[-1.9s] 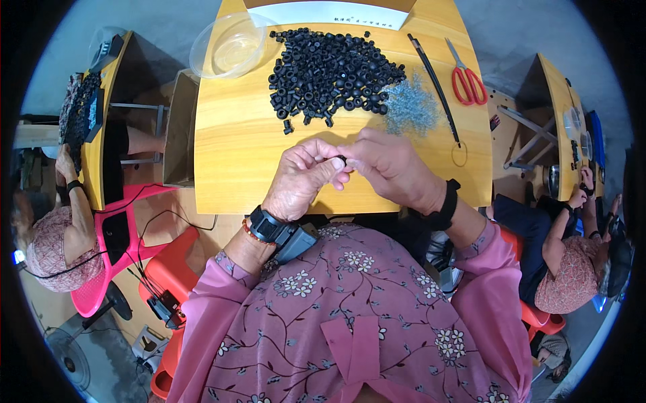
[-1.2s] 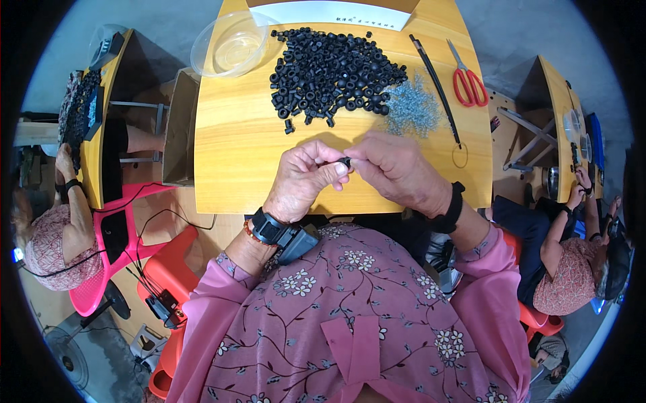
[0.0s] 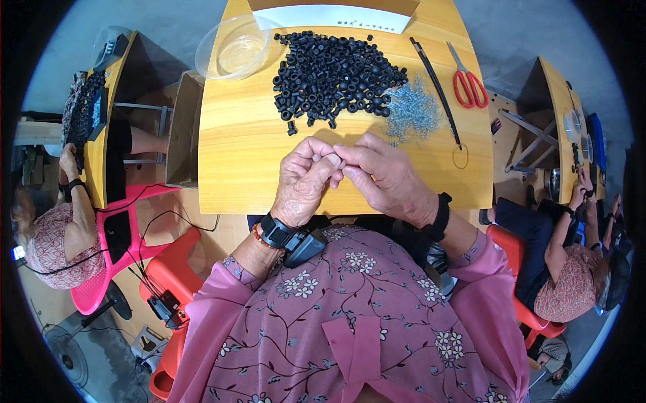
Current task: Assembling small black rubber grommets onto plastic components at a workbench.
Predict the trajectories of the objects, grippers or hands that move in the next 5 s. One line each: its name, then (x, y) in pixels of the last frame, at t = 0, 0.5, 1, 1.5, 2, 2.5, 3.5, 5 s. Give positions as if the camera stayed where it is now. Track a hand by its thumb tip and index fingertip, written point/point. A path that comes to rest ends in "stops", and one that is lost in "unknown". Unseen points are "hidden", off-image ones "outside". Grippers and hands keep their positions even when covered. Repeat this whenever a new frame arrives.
left hand: (332, 156)/(333, 156) (328, 152)/(329, 153) (325, 150)/(326, 152) (330, 153)/(334, 153) (333, 153)/(338, 157) (335, 153)/(340, 154) (342, 160)/(346, 160) (340, 157)/(344, 160)
right hand: (353, 170)/(341, 151) (343, 175)/(335, 143) (337, 178)/(338, 148) (336, 168)/(345, 155) (343, 165)/(351, 152) (345, 166)/(349, 154) (354, 159)/(359, 158) (354, 156)/(355, 157)

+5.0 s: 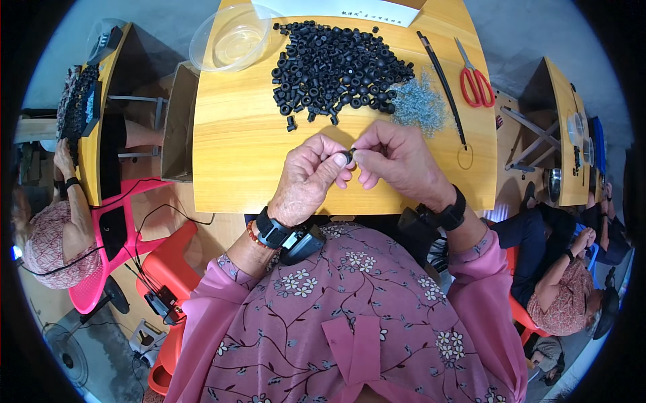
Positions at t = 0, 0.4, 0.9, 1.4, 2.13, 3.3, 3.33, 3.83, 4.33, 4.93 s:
black plastic cord-lock piece: (347, 155) (344, 157) (348, 153) (351, 156) (347, 158) (342, 150) (341, 150) (311, 162) hidden hidden
left hand: (341, 155)/(345, 158) (341, 156)/(345, 158) (339, 149)/(347, 154) (346, 157)/(349, 157) (346, 161)/(347, 160) (329, 149)/(340, 149) (328, 150)/(340, 149) (293, 165)/(311, 161) (146, 133)/(148, 126) (339, 137)/(346, 108)
right hand: (357, 154)/(358, 155) (354, 159)/(355, 164) (345, 170)/(354, 153) (349, 164)/(361, 156) (348, 167)/(360, 166) (370, 167)/(376, 149) (374, 167)/(379, 153) (390, 175)/(394, 174) stops

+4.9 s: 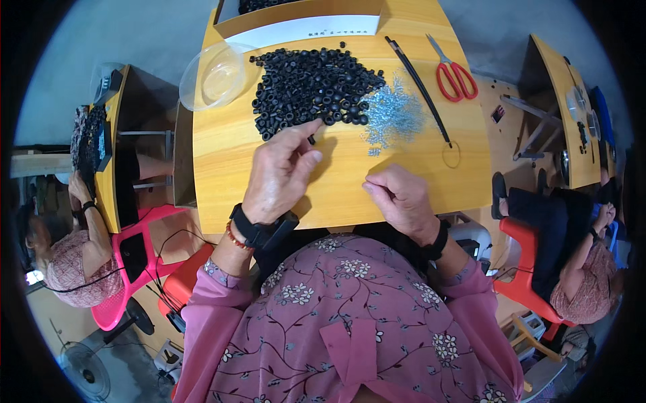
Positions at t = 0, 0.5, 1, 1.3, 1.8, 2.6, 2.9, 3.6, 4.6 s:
round black plastic housing: hidden (330, 137) (328, 166) (327, 164) (315, 174) stops
small metal spring: hidden hidden hidden hidden (352, 167) hidden hidden (317, 174) (317, 174)
left hand: (315, 154)/(318, 127) (323, 154)/(328, 132) (319, 168)/(327, 158) (322, 171)/(327, 159) (300, 172)/(315, 164) (320, 184)/(316, 168) (316, 181)/(313, 169) (312, 182)/(312, 170) (311, 180)/(310, 170)
right hand: (369, 187)/(375, 184) (366, 189)/(369, 183) (406, 159)/(412, 153) (402, 157)/(409, 153) (361, 174)/(361, 167) (334, 177)/(328, 172) (333, 186)/(320, 179) (378, 158)/(380, 153) (402, 191)/(398, 182)

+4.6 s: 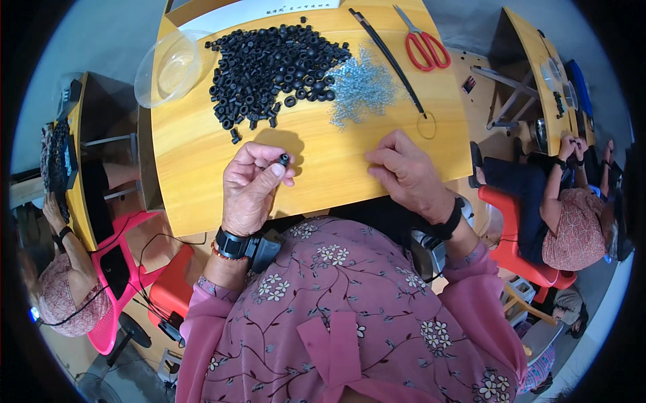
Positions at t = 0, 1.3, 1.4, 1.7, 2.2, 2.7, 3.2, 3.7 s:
right hand: (378, 168)/(373, 158) (349, 139)/(349, 133) (353, 137)/(352, 132) (380, 124)/(375, 117) (420, 128)/(419, 120) (375, 177)/(369, 164) (365, 164)/(359, 153) (370, 152)/(364, 139)

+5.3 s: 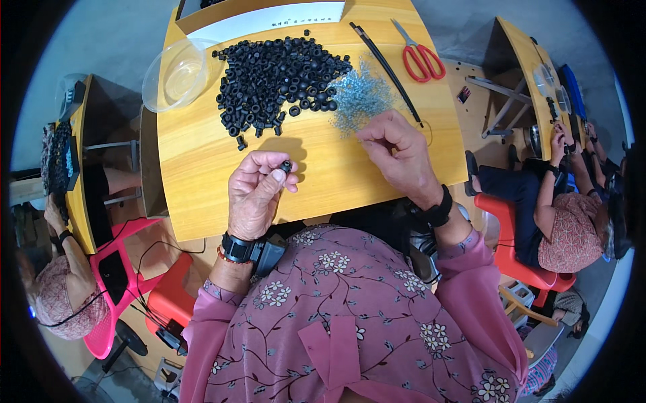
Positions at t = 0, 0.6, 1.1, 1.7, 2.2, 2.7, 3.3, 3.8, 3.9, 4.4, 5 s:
round black plastic housing: hidden (283, 166) (284, 166) (285, 165) (288, 167) (287, 169) (290, 171) (288, 169) (288, 169) (291, 181) (303, 242)
small black plastic plunger: (278, 130) (278, 130) (278, 130) (278, 130) (278, 130) (278, 130) (283, 138) (288, 145) (287, 145) (299, 186) (311, 242)
right hand: (372, 144)/(365, 139) (395, 154)/(390, 145) (390, 170)/(387, 162) (410, 148)/(405, 140) (372, 172)/(370, 165) (300, 130)/(295, 122) (299, 149)/(294, 143) (300, 145)/(295, 140) (299, 145)/(296, 139) (310, 189)/(310, 183) (325, 234)/(314, 233)

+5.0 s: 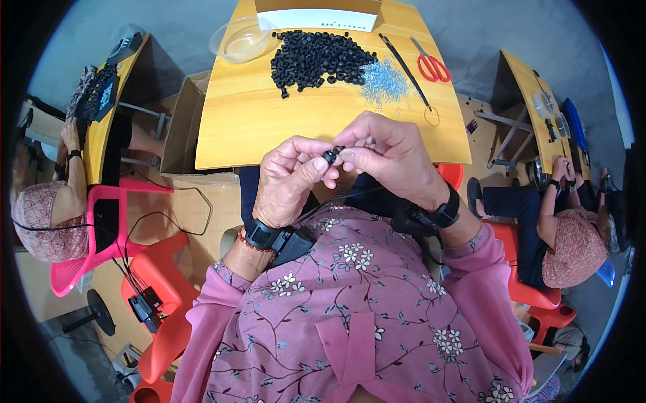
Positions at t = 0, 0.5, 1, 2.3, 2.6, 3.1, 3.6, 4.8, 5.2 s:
round black plastic housing: (329, 157) (334, 167) (340, 176) (337, 176) (341, 180) (343, 187) (342, 183) (338, 180) (335, 172)
small black plastic plunger: (338, 150) (339, 161) hidden hidden hidden hidden (347, 181) hidden (341, 169)
left hand: (321, 161)/(327, 148) (327, 171)/(328, 159) (333, 177)/(333, 167) (324, 174)/(328, 171) (334, 186)/(326, 173) (342, 195)/(331, 179) (341, 193)/(333, 178) (338, 184)/(333, 173) (333, 177)/(333, 166)
right hand: (350, 152)/(342, 144) (352, 158)/(346, 155) (363, 170)/(349, 171) (356, 174)/(352, 172) (361, 177)/(354, 176) (359, 186)/(357, 181) (358, 182)/(355, 177) (353, 182)/(350, 180) (350, 168)/(347, 166)

